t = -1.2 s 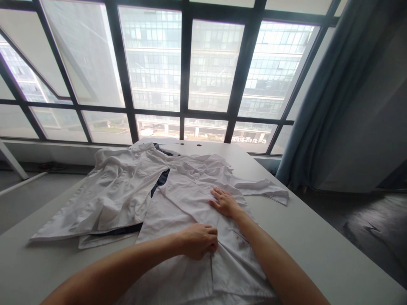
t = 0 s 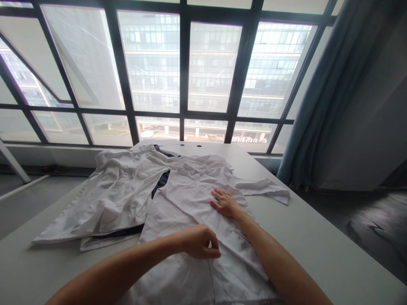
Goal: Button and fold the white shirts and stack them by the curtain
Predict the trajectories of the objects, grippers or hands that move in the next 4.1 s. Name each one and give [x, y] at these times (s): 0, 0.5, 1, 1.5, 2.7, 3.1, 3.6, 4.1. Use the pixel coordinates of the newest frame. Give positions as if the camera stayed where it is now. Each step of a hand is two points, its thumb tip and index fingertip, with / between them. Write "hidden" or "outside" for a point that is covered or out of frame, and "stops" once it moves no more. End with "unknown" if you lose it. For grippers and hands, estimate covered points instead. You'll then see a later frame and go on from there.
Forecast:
white shirt: [197, 216] [199, 215] [200, 207] [199, 202] [203, 209] [201, 212] stops
left hand: [218, 253]/[217, 254] [207, 217]/[210, 209] [181, 195]/[180, 187] [177, 186]/[178, 182] [180, 183]/[184, 172] [170, 205]/[174, 192] [171, 219]/[176, 217] [168, 220]/[171, 221]
right hand: [211, 202]/[211, 192] [221, 189]/[221, 186] [258, 187]/[273, 188] [235, 170]/[233, 169] [241, 192]/[235, 189] stops

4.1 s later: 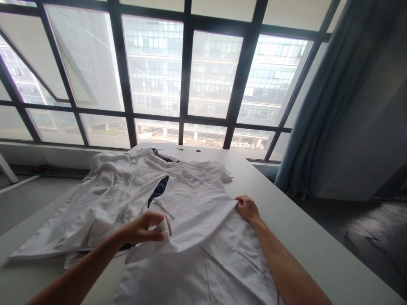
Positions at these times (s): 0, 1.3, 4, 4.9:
white shirt: [200, 225] [194, 208] [212, 220] [198, 218]
left hand: [166, 238]/[169, 236] [185, 224]/[188, 217] [196, 230]/[198, 225] [191, 232]/[197, 216]
right hand: [240, 203]/[235, 200] [216, 184]/[218, 180] [237, 214]/[232, 206] [202, 224]/[199, 209]

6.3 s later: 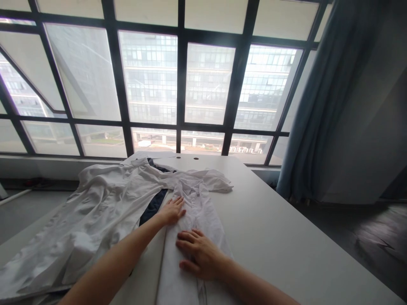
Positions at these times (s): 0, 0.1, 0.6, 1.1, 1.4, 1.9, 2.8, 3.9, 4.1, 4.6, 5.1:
white shirt: [194, 225] [194, 222] [194, 220] [198, 220] [198, 223] [194, 246] [198, 229] [197, 240] stops
left hand: [185, 210]/[186, 202] [184, 203]/[184, 196] [188, 192]/[188, 185] [213, 198]/[211, 191] [212, 196]/[210, 188] [167, 235]/[178, 223] [177, 221]/[175, 231] [169, 256]/[166, 250] [168, 253]/[166, 239] [192, 259]/[194, 235] unknown
right hand: [178, 270]/[173, 246] [179, 271]/[174, 245] [179, 270]/[174, 240] [179, 271]/[173, 242] [179, 274]/[175, 241] [218, 227]/[207, 221] [216, 221]/[217, 228] [227, 274]/[227, 264] [230, 269]/[231, 254] [201, 250]/[203, 230] [217, 204]/[221, 196]

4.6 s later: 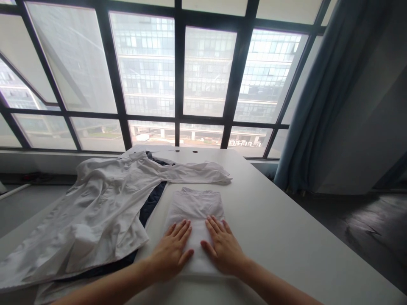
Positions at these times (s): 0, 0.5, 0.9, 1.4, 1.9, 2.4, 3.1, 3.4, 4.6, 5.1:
white shirt: [197, 229] [197, 226] [199, 221] [197, 224] [194, 229] [184, 207] [180, 210] [187, 215] [223, 230] [275, 215]
right hand: [201, 239]/[203, 221] [216, 196]/[220, 188] [217, 195]/[220, 187] [206, 205]/[208, 195] [202, 213]/[200, 202] [175, 222]/[167, 210] [189, 204]/[185, 193] [205, 208]/[202, 197] [222, 240]/[215, 221] [252, 213]/[251, 204]

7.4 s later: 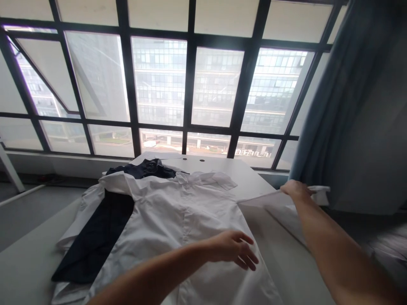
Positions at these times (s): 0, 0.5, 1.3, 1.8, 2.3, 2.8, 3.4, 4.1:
white shirt: [184, 227] [188, 243] [195, 236] [198, 241] [198, 250] [198, 255] [198, 259] [196, 239]
left hand: [251, 244]/[250, 245] [179, 238]/[183, 222] [185, 214]/[188, 206] outside/[199, 294] outside outside/[204, 272] [197, 256]/[196, 259] [195, 229]/[192, 232]
right hand: [279, 182]/[286, 181] [211, 226]/[212, 214] [209, 238]/[210, 223] outside/[211, 289] [228, 304]/outside [227, 276]/[219, 245] [205, 239]/[211, 243] [198, 232]/[203, 236]

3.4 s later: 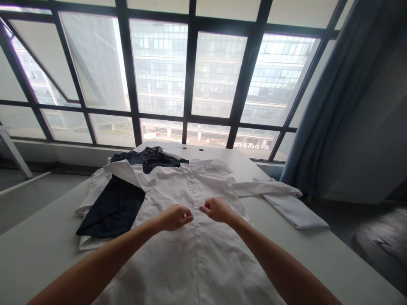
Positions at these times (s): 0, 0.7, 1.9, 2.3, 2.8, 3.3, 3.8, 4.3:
white shirt: [195, 224] [194, 212] stops
left hand: [193, 221]/[193, 224] [193, 204]/[190, 206] [196, 199]/[193, 203] [198, 198]/[193, 203] [199, 197]/[194, 203] [197, 198]/[194, 203] stops
right hand: [201, 210]/[206, 214] [196, 206]/[199, 209] [197, 200]/[196, 203] [197, 199]/[196, 201] [194, 199]/[196, 203] [195, 200]/[196, 204] [197, 201]/[197, 204] [198, 201]/[199, 205]

